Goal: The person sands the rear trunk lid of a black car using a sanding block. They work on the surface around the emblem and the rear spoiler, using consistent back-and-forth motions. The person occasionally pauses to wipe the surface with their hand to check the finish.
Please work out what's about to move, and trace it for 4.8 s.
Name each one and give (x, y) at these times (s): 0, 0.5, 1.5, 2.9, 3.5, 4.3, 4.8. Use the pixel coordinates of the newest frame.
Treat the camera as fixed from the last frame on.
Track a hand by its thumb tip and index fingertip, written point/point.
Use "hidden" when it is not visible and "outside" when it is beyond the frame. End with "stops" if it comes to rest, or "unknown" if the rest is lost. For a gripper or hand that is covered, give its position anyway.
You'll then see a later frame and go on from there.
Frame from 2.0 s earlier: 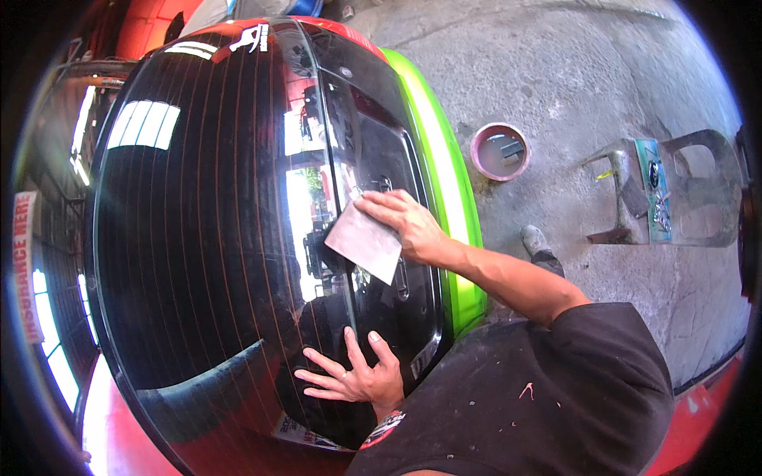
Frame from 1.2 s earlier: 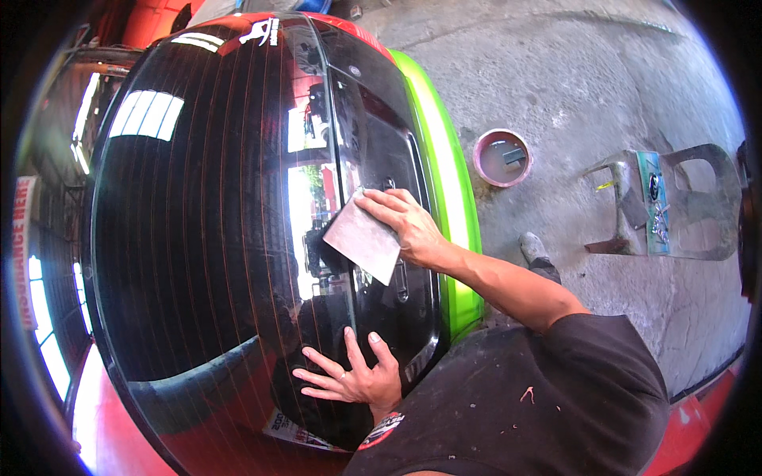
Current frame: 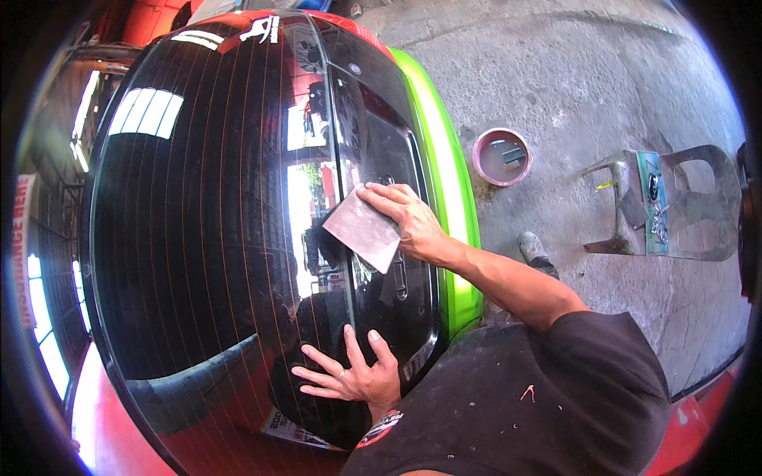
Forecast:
flat gray square scraper: (363, 228) (370, 233) (365, 236) (361, 237) (352, 218) (446, 207) (432, 163)
right hand: (378, 236)/(364, 193) (380, 234)/(366, 195) (374, 236)/(363, 195) (372, 236)/(366, 196) (372, 226)/(365, 185) (440, 212)/(441, 191) (427, 186)/(442, 154)

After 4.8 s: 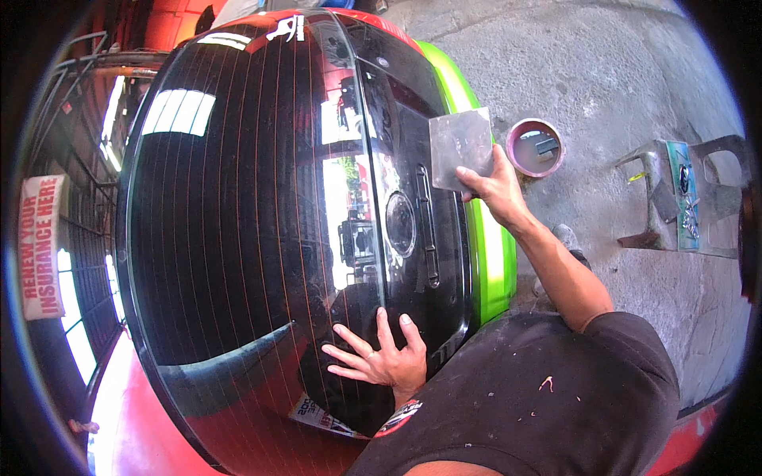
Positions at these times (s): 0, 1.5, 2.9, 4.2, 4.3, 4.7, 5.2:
flat gray square scraper: (461, 150) (416, 140) (405, 149) (399, 155) (417, 136) (409, 128) (391, 131)
right hand: (456, 173)/(471, 141) (413, 162)/(428, 130) (409, 169)/(423, 133) (406, 167)/(420, 134) (409, 165)/(423, 130) (422, 140)/(422, 116) (404, 149)/(397, 130)

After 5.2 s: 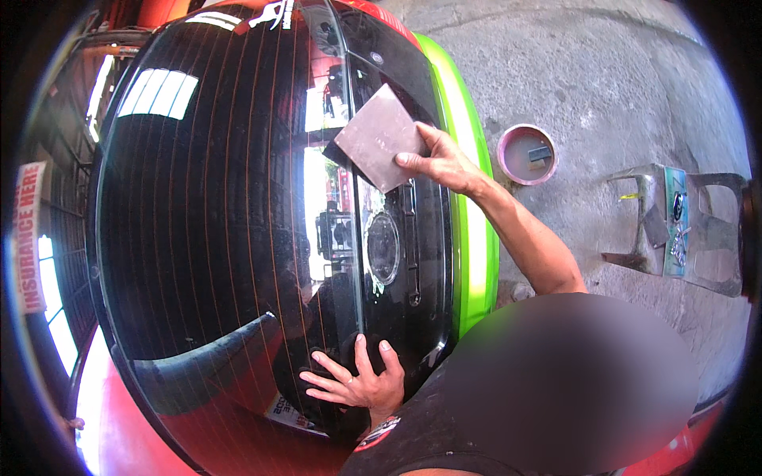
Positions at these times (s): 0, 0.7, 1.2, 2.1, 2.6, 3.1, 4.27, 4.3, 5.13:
flat gray square scraper: (382, 138) (378, 158) (458, 180) (370, 235) (373, 238) (382, 238) (373, 234) (374, 228) (373, 242)
right hand: (396, 160)/(390, 136) (399, 178)/(394, 151) (446, 197)/(447, 176) (394, 234)/(387, 196) (391, 240)/(386, 197) (400, 237)/(390, 193) (396, 231)/(386, 191) (396, 233)/(386, 192) (393, 238)/(385, 193)

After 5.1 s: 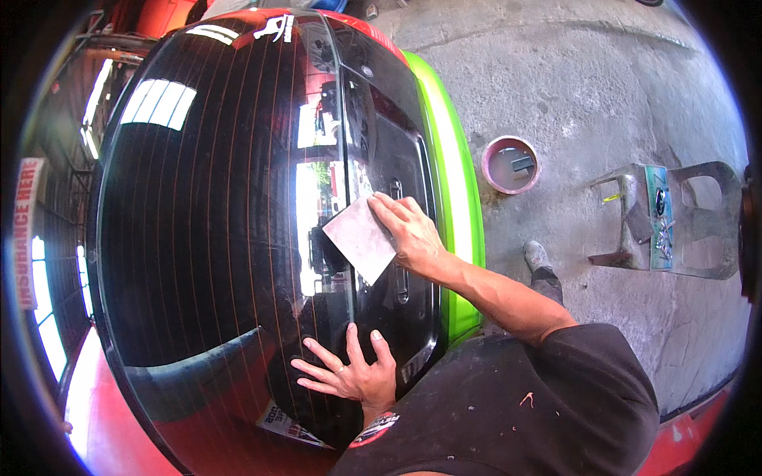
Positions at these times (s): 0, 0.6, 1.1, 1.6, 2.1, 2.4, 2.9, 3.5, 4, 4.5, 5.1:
flat gray square scraper: (362, 239) (358, 222) (364, 229) (369, 233) (376, 235) (376, 231) (376, 229) (381, 238) (383, 239) (381, 237) (380, 231)
right hand: (381, 236)/(373, 193) (380, 230)/(372, 190) (383, 231)/(372, 189) (388, 226)/(374, 188) (393, 220)/(375, 187) (393, 228)/(374, 190) (394, 225)/(375, 191) (395, 226)/(373, 195) (396, 224)/(376, 196) stops

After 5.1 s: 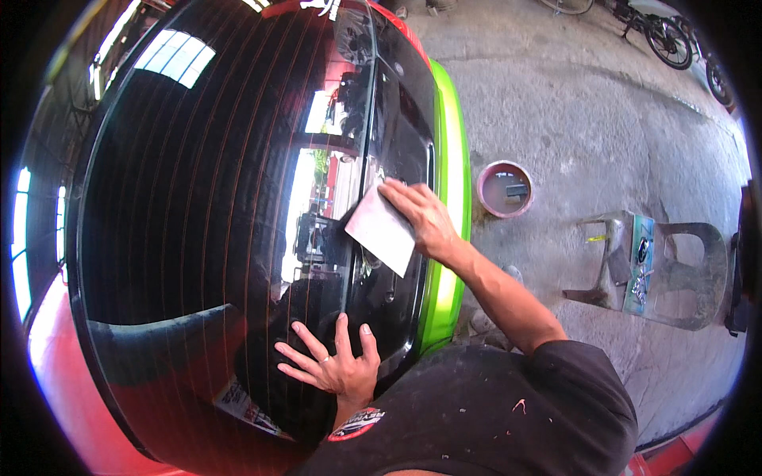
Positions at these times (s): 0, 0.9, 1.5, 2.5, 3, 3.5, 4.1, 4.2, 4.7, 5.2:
flat gray square scraper: (382, 228) (380, 224) (374, 228) (586, 221) (565, 193) (552, 238) (578, 235) (576, 230) (555, 209) (561, 219)
left hand: (358, 331)/(340, 319) (358, 330)/(339, 318) (356, 330)/(335, 320) (426, 140)/(404, 124) (503, 324)/(496, 326) (424, 212)/(391, 199) (402, 117)/(372, 94) (405, 128)/(372, 106) (408, 304)/(368, 328) (390, 276)/(362, 266)
right hand: (400, 220)/(383, 184) (398, 225)/(386, 186) (393, 222)/(387, 183) (585, 234)/(584, 235) (570, 208)/(563, 201) (561, 246)/(558, 245) (584, 247)/(583, 247) (580, 243)/(581, 246) (563, 225)/(567, 228) (567, 233)/(571, 237)

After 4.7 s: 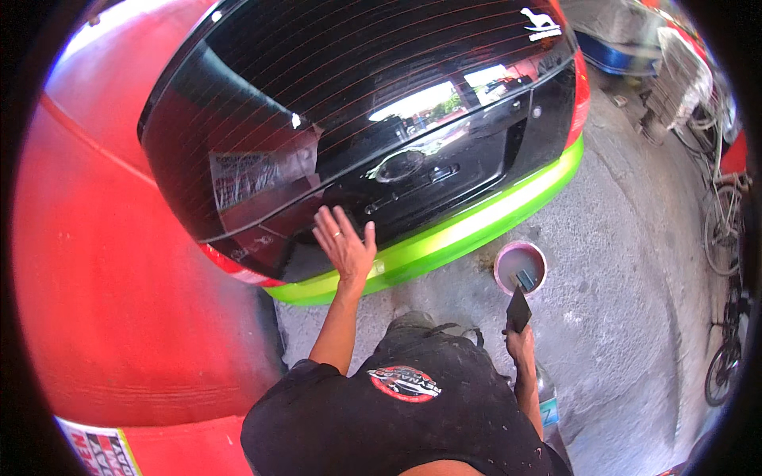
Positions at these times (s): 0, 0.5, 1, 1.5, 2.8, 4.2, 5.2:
flat gray square scraper: (518, 309) (511, 317) (506, 309) (506, 307) (469, 314) (291, 298) (277, 240)
left hand: (371, 223)/(337, 205) (383, 199)/(377, 174) (409, 238)/(399, 218) (343, 210)/(349, 219) (304, 242)/(278, 238) (299, 314)/(302, 308) (341, 372)/(348, 378)
right hand: (508, 323)/(509, 329) (502, 328)/(502, 336) (499, 322)/(500, 329) (497, 319)/(502, 328) (463, 330)/(474, 332) (289, 306)/(296, 292) (280, 244)/(274, 231)

